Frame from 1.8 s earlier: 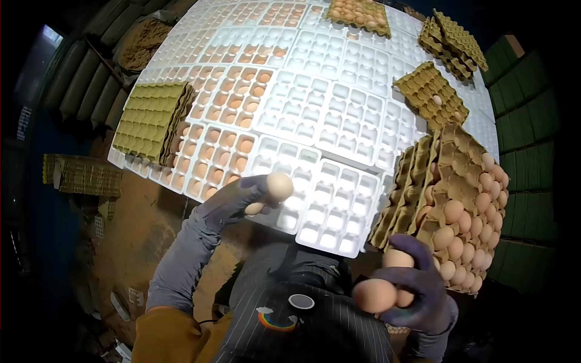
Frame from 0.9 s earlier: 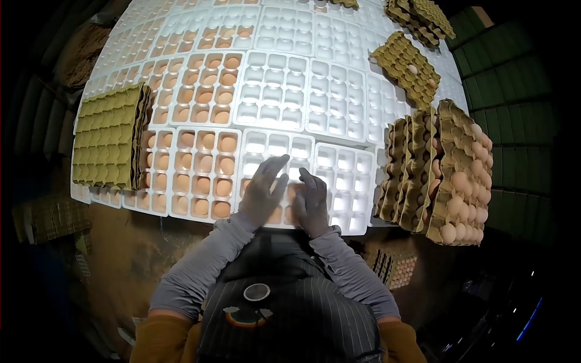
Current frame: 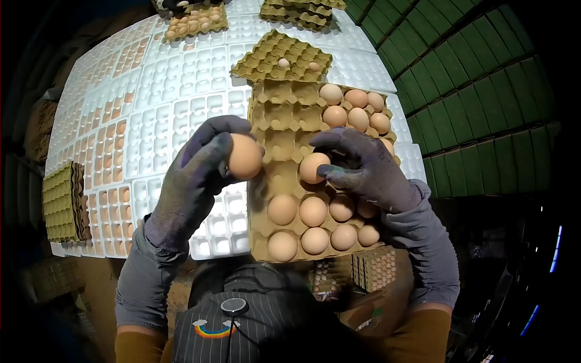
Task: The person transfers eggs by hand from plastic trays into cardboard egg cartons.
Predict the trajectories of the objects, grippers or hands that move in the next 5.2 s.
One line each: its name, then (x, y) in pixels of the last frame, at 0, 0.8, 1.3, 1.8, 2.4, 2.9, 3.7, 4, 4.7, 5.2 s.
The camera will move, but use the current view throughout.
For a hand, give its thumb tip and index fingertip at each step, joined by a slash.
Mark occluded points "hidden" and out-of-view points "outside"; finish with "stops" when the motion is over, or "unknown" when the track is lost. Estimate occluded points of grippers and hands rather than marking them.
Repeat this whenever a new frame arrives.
handful of brown eggs: (243, 157) (269, 238) (216, 241) (138, 218) (127, 197) (145, 197) hidden hidden hidden hidden
handful of brown eggs: (316, 168) (341, 201) (353, 213) (321, 244) (161, 190) (142, 189) hidden hidden hidden hidden
handful of brown eggs: (340, 109) (340, 109) (340, 109) (340, 109) hidden hidden (335, 80) (332, 113) (359, 116) (277, 105)
handful of brown eggs: (370, 107) (370, 107) (370, 107) hidden hidden hidden (359, 103) (354, 99) (373, 102) (379, 122)
left hand: (230, 135)/(249, 128) (274, 256)/(266, 229) (182, 233)/(222, 228) (146, 221)/(136, 209) (131, 189)/(128, 173) (145, 185)/(141, 173) (338, 72)/(334, 65) (348, 121)/(333, 98) (367, 119)/(365, 103) (245, 58)/(292, 96)
right hand: (324, 167)/(314, 148) (329, 209)/(331, 182) (356, 248)/(338, 219) (328, 267)/(330, 236) (163, 197)/(157, 181) (151, 209)/(149, 193) (365, 107)/(360, 85) (359, 101)/(346, 78) (381, 105)/(379, 96) (386, 131)/(386, 110)

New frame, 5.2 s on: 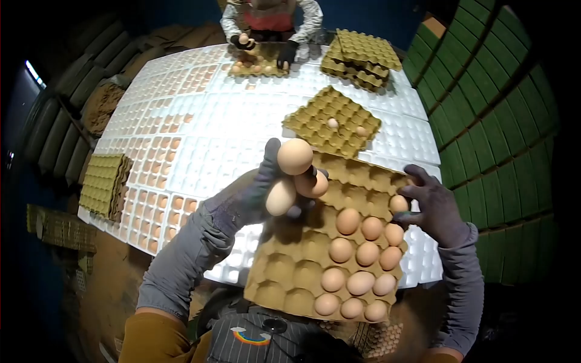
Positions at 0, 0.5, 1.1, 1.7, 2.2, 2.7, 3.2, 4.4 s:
handful of brown eggs: (296, 178) (171, 201) (177, 174) (189, 176) hidden hidden hidden hidden
handful of brown eggs: (400, 203) (217, 160) (197, 187) (205, 182) hidden hidden hidden hidden
handful of brown eggs: hidden hidden hidden (316, 226) (346, 229) (345, 249) (371, 245) (174, 150)
handful of brown eggs: hidden hidden hidden (334, 221) (371, 228) (391, 231) (398, 245) (207, 146)
left hand: (269, 137)/(309, 173) (162, 198)/(167, 195) (177, 169)/(180, 158) (201, 165)/(201, 152) (351, 227)/(364, 204) (346, 265)/(342, 237) (363, 261)/(369, 245) (168, 141)/(181, 148)
right hand: (400, 216)/(406, 194) (190, 139)/(206, 156) (181, 189)/(182, 183) (175, 236)/(175, 223) (370, 235)/(379, 212) (381, 232)/(409, 235) (395, 271)/(400, 246) (195, 155)/(196, 148)

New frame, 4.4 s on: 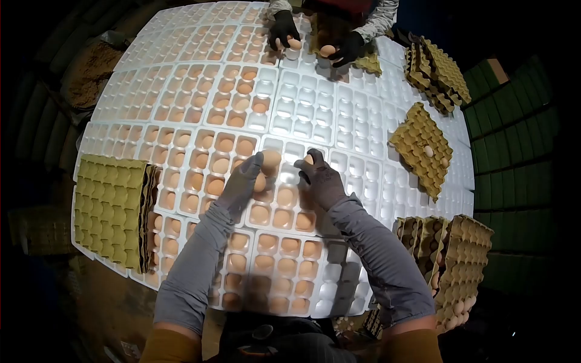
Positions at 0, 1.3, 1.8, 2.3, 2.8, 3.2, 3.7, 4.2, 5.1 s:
handful of brown eggs: (264, 169) (289, 162) hidden hidden hidden hidden hidden hidden hidden
handful of brown eggs: (309, 162) (310, 179) hidden hidden hidden hidden hidden hidden hidden
handful of brown eggs: (454, 317) (454, 317) (454, 317) (453, 308) (449, 319) (458, 301) (420, 306) (272, 125) (284, 121)
handful of brown eggs: hidden (467, 307) (467, 307) (489, 296) (488, 306) (477, 311) (482, 301) (320, 133) (310, 120)
left hand: (260, 156)/(270, 161) (295, 169)/(298, 143) (450, 274)/(462, 266) (459, 311)/(470, 299) (457, 328)/(463, 315) (458, 319)/(463, 311) (448, 313)/(432, 298) (281, 131)/(278, 116) (269, 111)/(267, 96)
right hand: (301, 178)/(297, 166) (376, 201)/(374, 190) (436, 356)/(447, 346) (493, 305)/(496, 295) (491, 315)/(493, 304) (476, 324)/(482, 307) (503, 305)/(483, 287) (313, 144)/(324, 129) (316, 194)/(323, 170)

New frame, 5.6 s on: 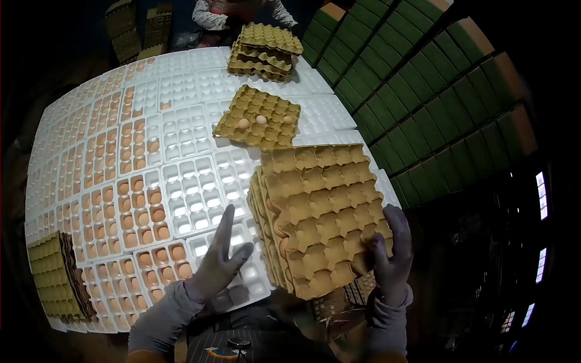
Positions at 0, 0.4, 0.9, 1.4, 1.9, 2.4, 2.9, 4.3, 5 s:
brown cardboard egg tray: (327, 216) (299, 199) (52, 280) stops
handful of brown eggs: hidden hidden (271, 205) (271, 205) (272, 169) (268, 189) (276, 220) (272, 217) (211, 297)
handful of brown eggs: hidden hidden (296, 182) (296, 182) (294, 175) (321, 164) (332, 177) (329, 295) (259, 286)
left hand: (251, 246)/(230, 209) (267, 290)/(214, 247) (68, 305)/(65, 321) (140, 240)/(136, 224) (275, 169)/(272, 159) (276, 191)/(273, 186) (282, 236)/(281, 215) (288, 228)/(273, 216) (222, 310)/(216, 297)
right hand: (376, 237)/(388, 213) (399, 234)/(397, 203) (196, 307)/(180, 273) (244, 340)/(224, 332) (298, 179)/(292, 158) (308, 152)/(298, 158) (335, 168)/(319, 171) (326, 301)/(329, 276) (256, 300)/(250, 289)

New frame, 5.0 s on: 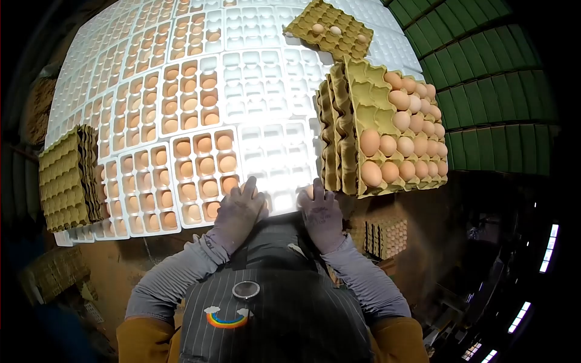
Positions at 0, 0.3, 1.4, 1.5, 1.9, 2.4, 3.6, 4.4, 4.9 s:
handful of brown eggs: (250, 200) (258, 190) (266, 196) (266, 196) (266, 196) (266, 196) (266, 196) hidden hidden
handful of brown eggs: (311, 192) (291, 197) hidden hidden hidden hidden (349, 162) hidden hidden
handful of brown eggs: (397, 93) (397, 93) (399, 79) (396, 78) (395, 76) (406, 78) (260, 132) (252, 128) (286, 119)
handful of brown eggs: (420, 90) (420, 90) (399, 99) (397, 99) (428, 88) (439, 84) (379, 146) (289, 132) (308, 120)
left hand: (262, 214)/(259, 197) (268, 190)/(270, 171) (407, 76)/(404, 63) (403, 75)/(398, 61) (398, 82)/(398, 51) (415, 84)/(409, 69) (279, 148)/(260, 124) (262, 119)/(260, 101) (304, 82)/(301, 62)
right hand: (304, 208)/(301, 193) (281, 196)/(279, 183) (408, 107)/(407, 89) (410, 106)/(407, 87) (438, 82)/(433, 76) (453, 83)/(440, 68) (403, 164)/(397, 137) (282, 129)/(281, 117) (453, 113)/(453, 104)

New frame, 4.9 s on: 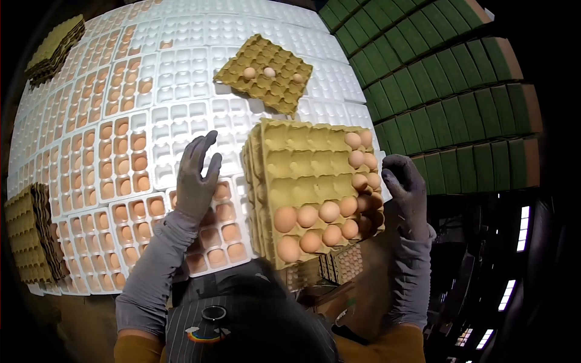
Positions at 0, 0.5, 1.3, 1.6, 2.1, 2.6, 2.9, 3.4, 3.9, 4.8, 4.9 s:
handful of brown eggs: (356, 159) (360, 144) (366, 153) (355, 167) (363, 173) (222, 198) (150, 189) (162, 163) (169, 166) stops
handful of brown eggs: (369, 159) (381, 131) (369, 161) (370, 159) (402, 154) (399, 163) (227, 167) (186, 160) (199, 157) stops
handful of brown eggs: (290, 238) (290, 238) (290, 238) (290, 238) (290, 238) (290, 238) (290, 238) (290, 238) (290, 238) (279, 252) (281, 247)
handful of brown eggs: (319, 213) (319, 213) (319, 213) (319, 213) (319, 213) (319, 213) (319, 213) hidden hidden (304, 214) (321, 205)
left hand: (216, 158)/(213, 135) (358, 146)/(359, 131) (376, 163)/(368, 152) (365, 186)/(361, 176) (375, 183)/(365, 169) (213, 192)/(231, 183) (163, 199)/(148, 182) (163, 153)/(165, 140) (186, 142)/(182, 121) (311, 258)/(295, 243) (300, 261)/(295, 238)
right hand: (384, 174)/(386, 162) (387, 134)/(381, 118) (374, 167)/(371, 151) (374, 163)/(370, 147) (410, 152)/(398, 134) (409, 172)/(394, 156) (235, 193)/(227, 165) (180, 166)/(175, 161) (230, 106)/(223, 84) (314, 223)/(316, 202) (329, 218)/(321, 201)

